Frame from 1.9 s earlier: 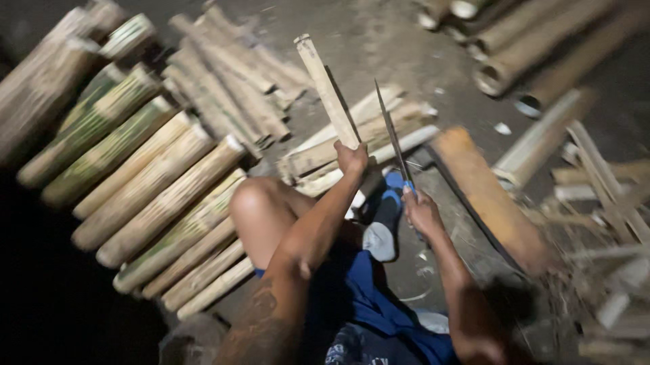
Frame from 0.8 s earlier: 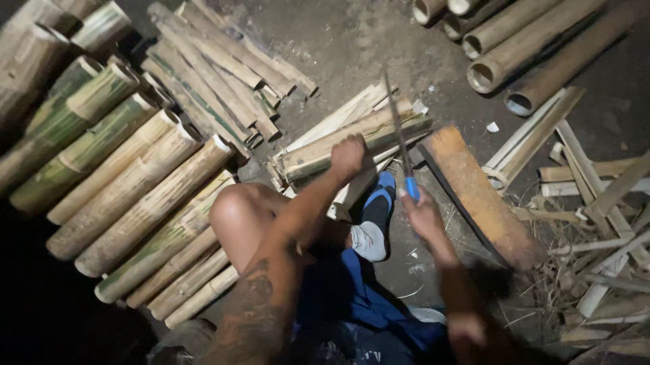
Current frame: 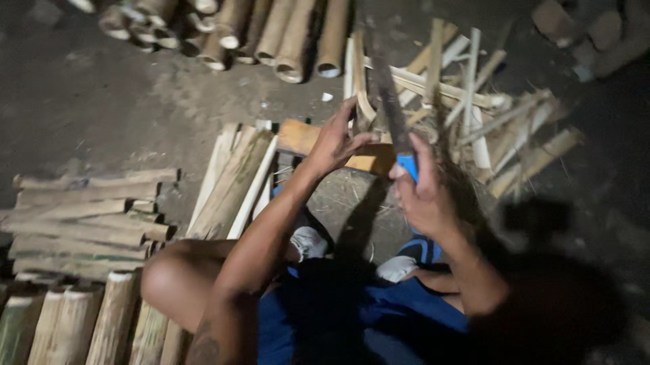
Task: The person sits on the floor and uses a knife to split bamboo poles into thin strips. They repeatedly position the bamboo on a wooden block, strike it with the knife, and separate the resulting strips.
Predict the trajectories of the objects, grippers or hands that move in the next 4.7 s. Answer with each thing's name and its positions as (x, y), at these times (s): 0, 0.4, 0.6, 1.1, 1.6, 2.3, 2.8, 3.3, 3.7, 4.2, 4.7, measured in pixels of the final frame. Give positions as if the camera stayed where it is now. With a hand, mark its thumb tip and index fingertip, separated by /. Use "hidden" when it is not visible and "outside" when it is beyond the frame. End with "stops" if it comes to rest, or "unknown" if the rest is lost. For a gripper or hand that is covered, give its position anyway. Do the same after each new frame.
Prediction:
long knife with blue handle: (388, 96) (399, 95) (399, 94) (399, 94) (393, 74) (417, 56) (375, 82) (373, 107) (378, 137) (371, 151) (364, 147)
green-skinned bamboo slat: (364, 112) (395, 138) (396, 139) (399, 140) (401, 119) (403, 102) (404, 115) (409, 96) (429, 116) (424, 111) (330, 86)
left hand: (372, 138)/(357, 96) (395, 163)/(388, 119) (396, 165)/(389, 122) (398, 163)/(393, 121) (397, 148)/(390, 107) (346, 14)/outside (365, 14)/(337, 28) (358, 61)/(334, 68) (384, 80)/(363, 90) (374, 72)/(372, 54) (286, 52)/(292, 48)
right hand: (399, 173)/(411, 140) (413, 178)/(419, 150) (412, 177)/(422, 148) (415, 178)/(425, 152) (419, 159)/(432, 139) (446, 129)/(458, 118) (428, 143)/(441, 142) (423, 164)/(430, 150) (410, 176)/(416, 149) (390, 184)/(393, 171) (358, 185)/(365, 182)

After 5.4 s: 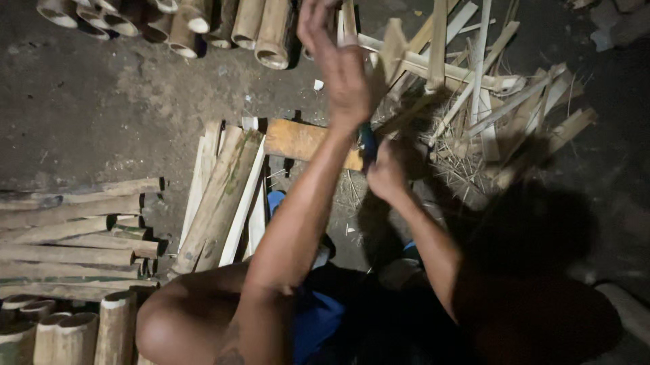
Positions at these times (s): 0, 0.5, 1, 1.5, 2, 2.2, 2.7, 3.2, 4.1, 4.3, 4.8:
long knife with blue handle: (366, 132) (347, 135) (353, 136) (360, 146) (362, 143) (359, 159) (367, 152) (359, 140) (400, 150) (392, 160) (324, 142)
green-skinned bamboo slat: (350, 71) (278, 103) (313, 83) (338, 78) (328, 74) (322, 95) (335, 85) (333, 80) (324, 112) (322, 132) (317, 159)
left hand: (347, 43)/(334, 11) (228, 71)/(192, 41) (303, 46)/(282, 13) (333, 41)/(314, 9) (318, 44)/(304, 14) (307, 46)/(292, 18) (325, 56)/(311, 22) (326, 55)/(308, 21) (276, 66)/(262, 45) (285, 87)/(279, 79) (307, 140)/(295, 135)
right hand: (367, 160)/(379, 147) (346, 182)/(349, 178) (363, 168)/(366, 156) (364, 167)/(368, 160) (365, 165)/(371, 145) (371, 185)/(374, 172) (381, 175)/(385, 159) (374, 178)/(376, 164) (406, 200)/(416, 188) (393, 200)/(408, 191) (363, 215)/(359, 218)

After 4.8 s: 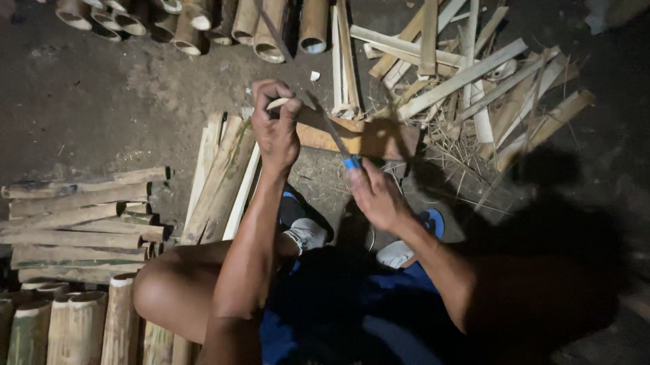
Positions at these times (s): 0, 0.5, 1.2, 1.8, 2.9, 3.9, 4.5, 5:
long knife with blue handle: (317, 106) (358, 129) (338, 130) (341, 128) (335, 116) (366, 146) (314, 116) (350, 128)
green-skinned bamboo slat: (310, 117) (302, 115) (286, 96) (289, 92) (287, 84) (297, 95) (280, 105) (277, 102)
left hand: (301, 98)/(291, 96) (274, 93)/(272, 90) (258, 78)/(248, 58) (279, 68)/(265, 63) (248, 41)/(244, 38) (310, 98)/(302, 89) (226, 80)/(243, 78) (223, 63)/(241, 70)
right hand: (354, 170)/(351, 177) (371, 171)/(378, 165) (355, 163)/(359, 163) (352, 160)/(357, 162) (353, 151)/(357, 156) (375, 181)/(373, 197) (334, 162)/(337, 163) (353, 167)/(359, 167)

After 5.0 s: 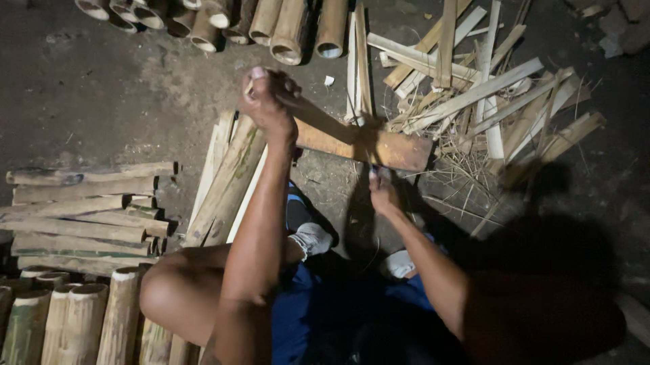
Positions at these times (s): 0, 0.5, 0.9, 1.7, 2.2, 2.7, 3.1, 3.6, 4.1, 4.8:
long knife with blue handle: (368, 137) (361, 136) (345, 123) (335, 106) (375, 142) (227, 178) (202, 197) (235, 167) (293, 119) (434, 95)
green-skinned bamboo slat: (308, 112) (310, 114) (315, 95) (320, 101) (285, 97) (167, 175) (72, 231) (89, 259) stops
wide curved bamboo slat: (223, 180) (223, 180) (223, 180) (223, 180) (223, 180) (223, 180) (223, 180) (221, 193) (235, 107) (400, 117)
left hand: (256, 69)/(272, 76) (259, 75)/(277, 78) (308, 72)/(281, 37) (302, 58)/(276, 52) (301, 105)/(291, 96) (215, 195)/(200, 205) (118, 218)/(87, 242) (231, 188)/(229, 185) (251, 149)/(221, 135) (406, 143)/(392, 90)
right hand: (368, 177)/(374, 176) (372, 172)/(377, 174) (372, 172)/(370, 179) (359, 165)/(362, 160) (379, 172)/(380, 190) (271, 202)/(281, 211) (240, 215)/(254, 221) (271, 199)/(283, 206) (322, 180)/(327, 181) (439, 188)/(454, 151)

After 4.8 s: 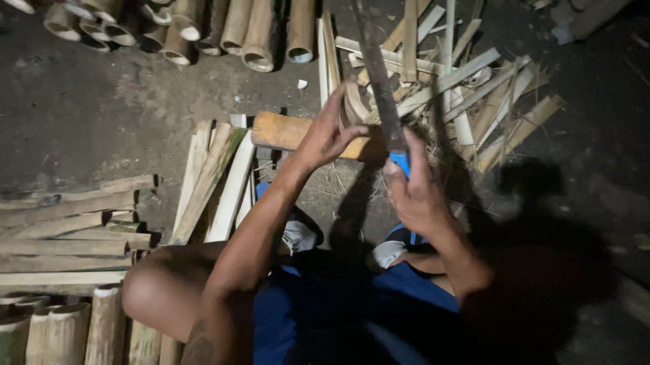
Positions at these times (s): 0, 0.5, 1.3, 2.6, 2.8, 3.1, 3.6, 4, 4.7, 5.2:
long knife with blue handle: (379, 81) (364, 85) (363, 87) (330, 61) (346, 41) (345, 100) (350, 100) (355, 132) (342, 122) (354, 119)
wide curved bamboo slat: (355, 106) (359, 127) (364, 118) (358, 86) (385, 74) (390, 95) (408, 75) (421, 99) (265, 76) (321, 44)
left hand: (365, 131)/(346, 81) (366, 149)/(358, 100) (369, 139)/(355, 93) (339, 1)/outside outside (350, 68)/(334, 64) (358, 67)/(339, 70) (345, 85)/(341, 72) (206, 44)/(211, 28) (332, 31)/(322, 1)
right hand: (395, 167)/(404, 132) (381, 170)/(386, 140) (389, 163)/(397, 146) (389, 118)/(394, 105) (412, 121)/(415, 114) (383, 142)/(391, 144) (385, 140)/(386, 123) (385, 150)/(383, 133) (329, 174)/(338, 171) (363, 153)/(367, 133)

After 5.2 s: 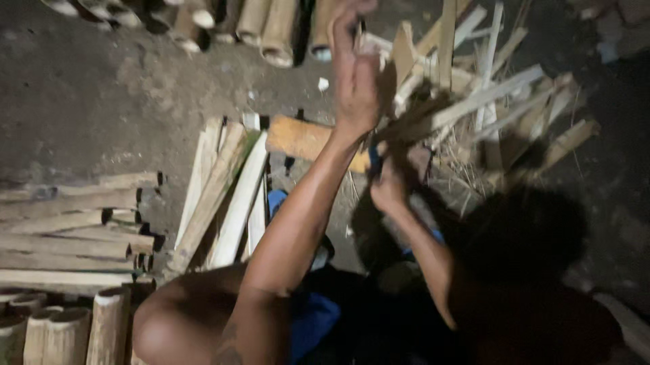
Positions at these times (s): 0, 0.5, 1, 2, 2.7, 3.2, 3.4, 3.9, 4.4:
long knife with blue handle: (372, 137) (358, 135) (362, 141) (390, 140) (337, 138) (348, 163) (328, 135) (341, 153) (328, 147)
wide curved bamboo slat: (361, 71) (336, 94) (339, 95) (320, 143) (332, 171) (329, 168) (333, 162) (319, 156) (325, 158)
left hand: (375, 57)/(368, 20) (337, 74)/(323, 38) (331, 68)/(319, 30) (291, 102)/(279, 94) (333, 158)/(321, 150) (309, 130)/(304, 124) (305, 127)/(303, 123) (302, 150)/(278, 109) (329, 152)/(297, 127)
right hand: (377, 174)/(383, 153) (371, 172)/(377, 166) (377, 178)/(380, 171) (405, 201)/(410, 187) (373, 220)/(369, 220) (363, 212)/(369, 202) (350, 208)/(357, 195) (363, 203)/(361, 207) (356, 208)/(355, 207)

